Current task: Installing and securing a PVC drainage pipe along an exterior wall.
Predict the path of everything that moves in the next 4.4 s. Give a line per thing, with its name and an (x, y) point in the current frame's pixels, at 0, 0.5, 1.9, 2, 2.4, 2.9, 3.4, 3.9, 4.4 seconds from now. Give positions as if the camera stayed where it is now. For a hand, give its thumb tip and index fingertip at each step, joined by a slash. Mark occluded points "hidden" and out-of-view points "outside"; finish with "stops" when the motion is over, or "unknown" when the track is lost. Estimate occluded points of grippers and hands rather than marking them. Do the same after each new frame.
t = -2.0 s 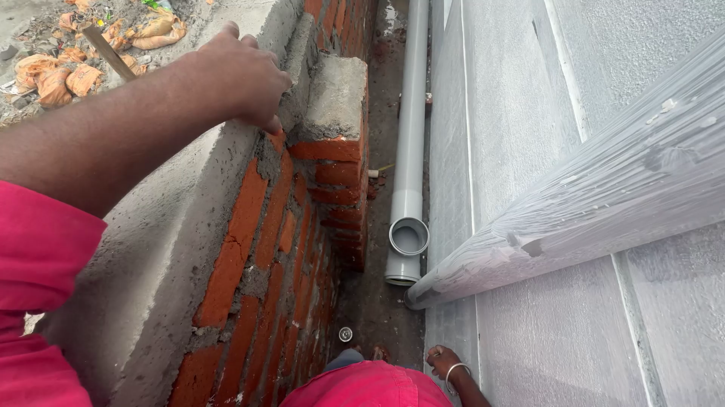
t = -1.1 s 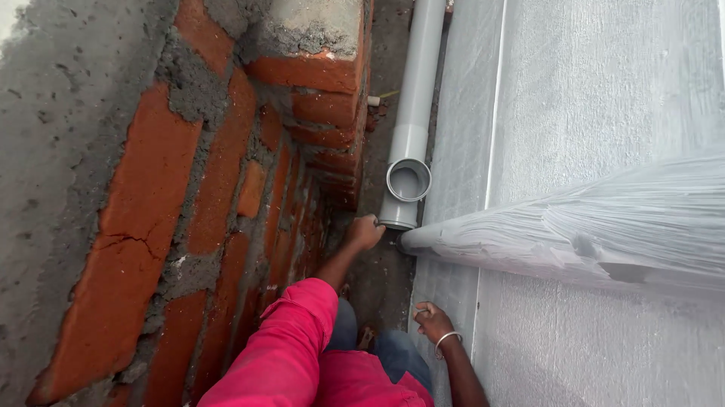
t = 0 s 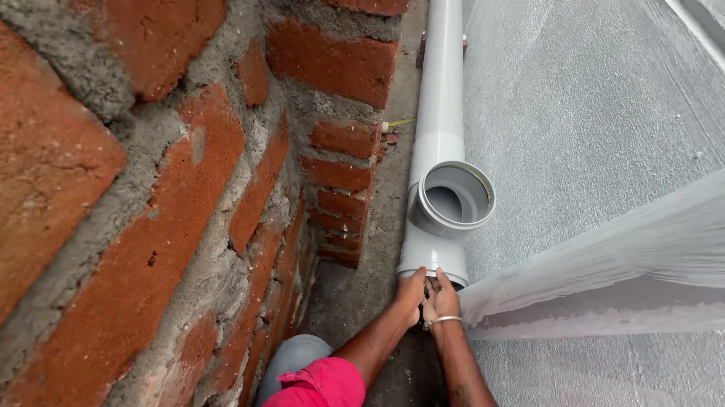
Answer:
grey PVC drainage pipe with tee fitting: (439, 147) (418, 133) (415, 136) (416, 138) (418, 136) (418, 135) (426, 138) (415, 134) (415, 133)
left hand: (423, 263)/(428, 271) (429, 256)/(430, 263) (427, 268)/(405, 255) (427, 268)/(405, 256) (428, 267)/(404, 254) (429, 267)/(404, 254) (428, 262)/(414, 262) (428, 254)/(439, 259) (432, 255)/(440, 258)
right hand: (441, 265)/(433, 265) (435, 257)/(428, 257) (434, 253)/(421, 259) (433, 254)/(421, 260) (434, 252)/(422, 258) (433, 252)/(424, 257) (451, 249)/(439, 247) (450, 251)/(444, 242) (450, 254)/(442, 241)

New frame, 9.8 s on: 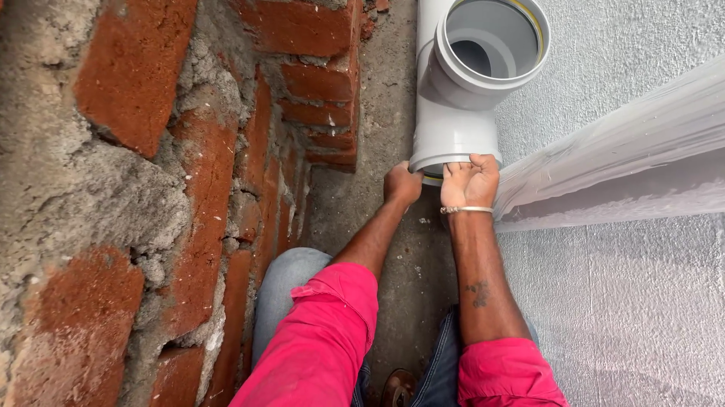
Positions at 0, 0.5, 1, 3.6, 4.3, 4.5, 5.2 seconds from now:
grey PVC drainage pipe with tee fitting: (449, 79) (455, 91) (452, 92) (429, 12) outside outside (445, 8)
left hand: (424, 172)/(416, 168) (420, 174)/(413, 168) (428, 168)/(414, 163) (433, 180)/(403, 172) (437, 180)/(396, 175) (440, 180)/(395, 173) (448, 175)/(400, 178)
right hand: (475, 154)/(468, 139) (435, 167)/(434, 164) (417, 224)/(423, 228) (433, 201)/(443, 195) (427, 218)/(451, 187) (429, 216)/(452, 188) (430, 223)/(456, 198)

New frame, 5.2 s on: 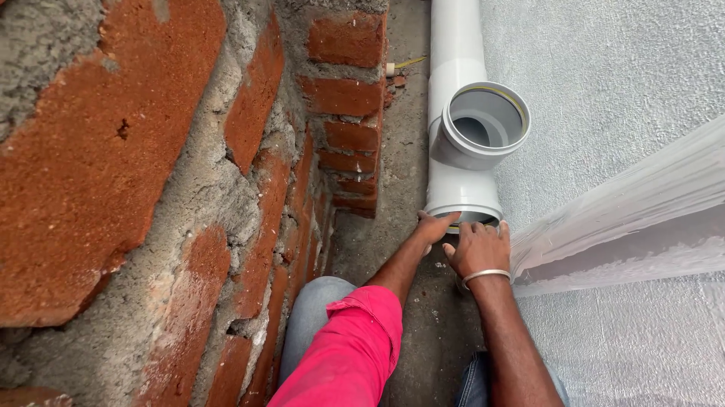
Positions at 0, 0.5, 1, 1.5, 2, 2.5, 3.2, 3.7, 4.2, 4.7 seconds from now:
grey PVC drainage pipe with tee fitting: (455, 81) (457, 79) (460, 76) (463, 73) (464, 63) (467, 64) (468, 61) (472, 66) (484, 66) (480, 69)
left hand: (458, 212)/(415, 215) (462, 216)/(416, 214) (460, 208)/(418, 213) (452, 219)/(423, 212) (429, 214)/(427, 209) (439, 214)/(436, 210) (439, 215)/(434, 210) (438, 216)/(434, 211) (451, 214)/(434, 199) (485, 207)/(468, 191)
right hand: (445, 249)/(467, 229) (444, 250)/(468, 227) (446, 249)/(467, 227) (446, 248)/(469, 228) (442, 247)/(462, 250) stops

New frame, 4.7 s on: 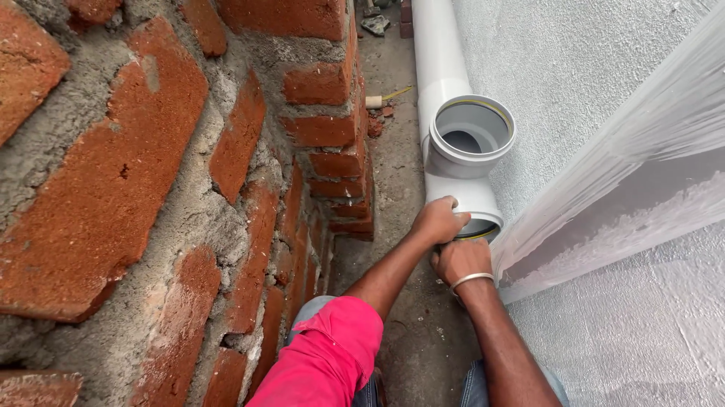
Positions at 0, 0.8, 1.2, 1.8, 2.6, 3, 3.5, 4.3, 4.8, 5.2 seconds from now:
grey PVC drainage pipe with tee fitting: (445, 92) (463, 82) (463, 83) (461, 87) (455, 92) (453, 94) (452, 95) (464, 86) (452, 89) (451, 92)
left hand: (468, 217)/(453, 203) (452, 224)/(438, 216) (445, 222)/(432, 216) (452, 223)/(437, 215) (464, 238)/(450, 221) (463, 239)/(450, 219) (462, 239)/(449, 217) (446, 232)/(434, 214) (433, 226)/(421, 221) (434, 228)/(421, 222)
right hand: (436, 257)/(452, 264) (427, 268)/(441, 254) (425, 265)/(439, 250) (423, 267)/(436, 249) (429, 278)/(440, 261) (427, 277)/(439, 261) (425, 276)/(438, 261) (416, 276)/(431, 262) (417, 273)/(431, 255) (418, 275)/(431, 254)

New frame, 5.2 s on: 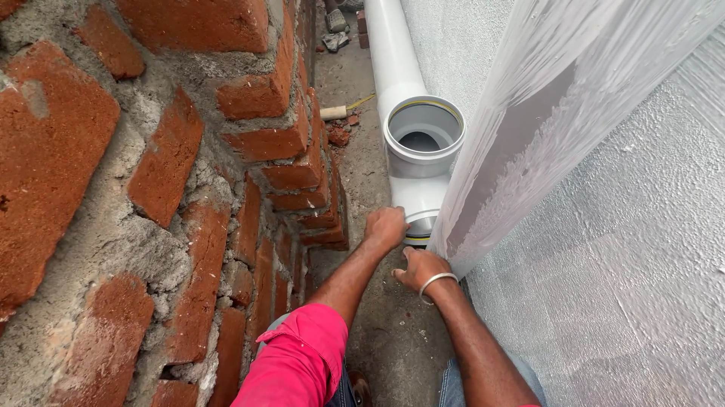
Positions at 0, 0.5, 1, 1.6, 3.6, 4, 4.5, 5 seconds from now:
right hand: (397, 275)/(408, 252) (395, 278)/(409, 256) (393, 277)/(407, 249) (395, 279)/(408, 257) outside/(588, 383) (392, 257)/(404, 243) (396, 278)/(410, 257) (396, 278)/(410, 258)

